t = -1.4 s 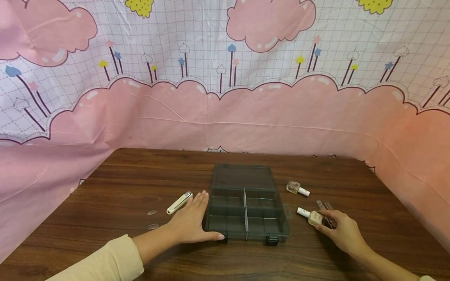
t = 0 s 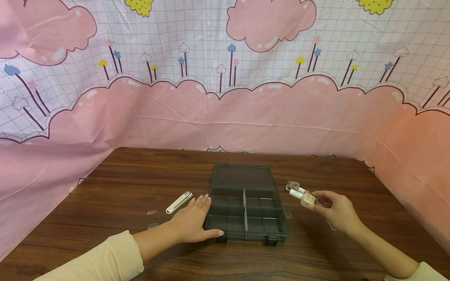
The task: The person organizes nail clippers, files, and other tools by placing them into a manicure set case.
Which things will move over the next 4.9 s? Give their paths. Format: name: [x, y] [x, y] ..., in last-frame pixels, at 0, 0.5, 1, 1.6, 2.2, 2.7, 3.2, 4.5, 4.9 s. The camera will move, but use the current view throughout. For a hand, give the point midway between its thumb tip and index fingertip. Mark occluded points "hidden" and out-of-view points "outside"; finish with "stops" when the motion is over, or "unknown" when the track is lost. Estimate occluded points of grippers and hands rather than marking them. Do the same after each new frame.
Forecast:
beige nail polish bottle with white cap: [304, 198] [284, 190] [265, 193] [262, 200] stops
right hand: [312, 200] [292, 190] [273, 194] [268, 199] [270, 196] [285, 183] [300, 179] [305, 192] [306, 192]

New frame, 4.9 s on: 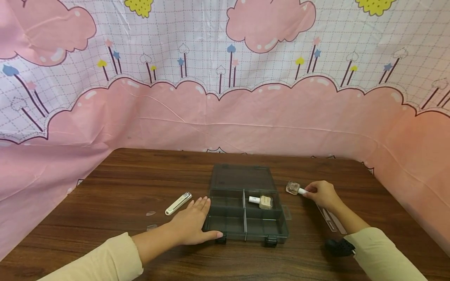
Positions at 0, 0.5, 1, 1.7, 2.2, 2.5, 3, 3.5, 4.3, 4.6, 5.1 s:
clear nail polish bottle with white cap: [296, 189] [297, 190] [298, 188] [295, 183] [283, 190] [273, 194] [262, 202] [258, 204] [258, 206] stops
right hand: [306, 193] [307, 191] [308, 188] [307, 185] [294, 193] [285, 195] [273, 200] [268, 202] [268, 206] [268, 206] [273, 200]

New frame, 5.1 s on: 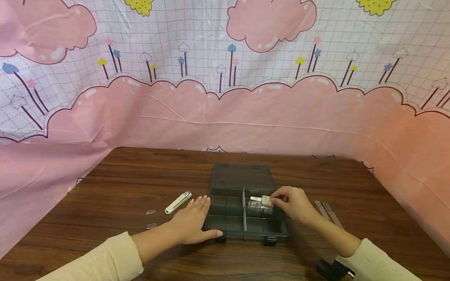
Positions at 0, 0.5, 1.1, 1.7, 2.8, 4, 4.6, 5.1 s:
clear glass nail file: [323, 212] hidden hidden [325, 213] [317, 216] [314, 216] [307, 207] [294, 201]
right hand: [273, 199] [290, 198] [311, 210] [327, 216] [329, 223] [326, 222] [319, 214] [307, 206]

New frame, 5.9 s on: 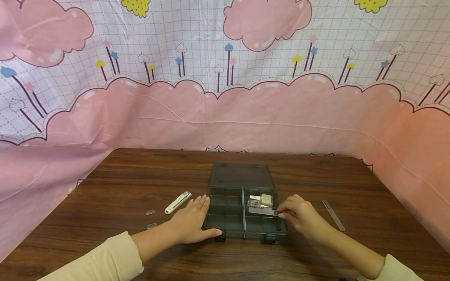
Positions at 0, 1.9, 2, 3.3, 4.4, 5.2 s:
clear glass nail file: [265, 212] [261, 221] stops
clear glass nail file: [334, 215] hidden hidden [332, 213] [328, 214] [322, 208]
right hand: [281, 213] [294, 198] [302, 199] [338, 220] [342, 222] [336, 215]

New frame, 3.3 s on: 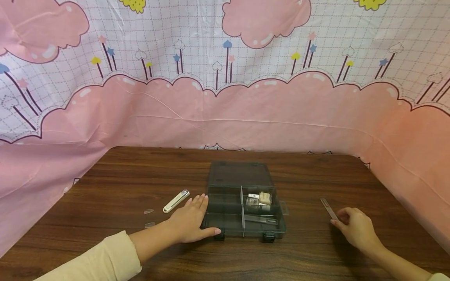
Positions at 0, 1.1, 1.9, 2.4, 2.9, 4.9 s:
clear glass nail file: [330, 212] [327, 212] [321, 207] [311, 200] [292, 204] [261, 224]
right hand: [336, 218] [340, 219] [334, 213] [326, 208] [308, 209] [274, 226]

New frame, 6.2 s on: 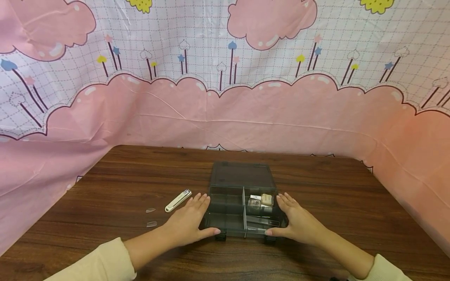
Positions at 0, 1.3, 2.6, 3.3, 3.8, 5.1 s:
large cream nail clipper: [178, 201] [178, 201] [179, 199] [178, 199] [184, 198] [215, 206]
left hand: [218, 211] [178, 204] [176, 205] [174, 201] [179, 200] [208, 207]

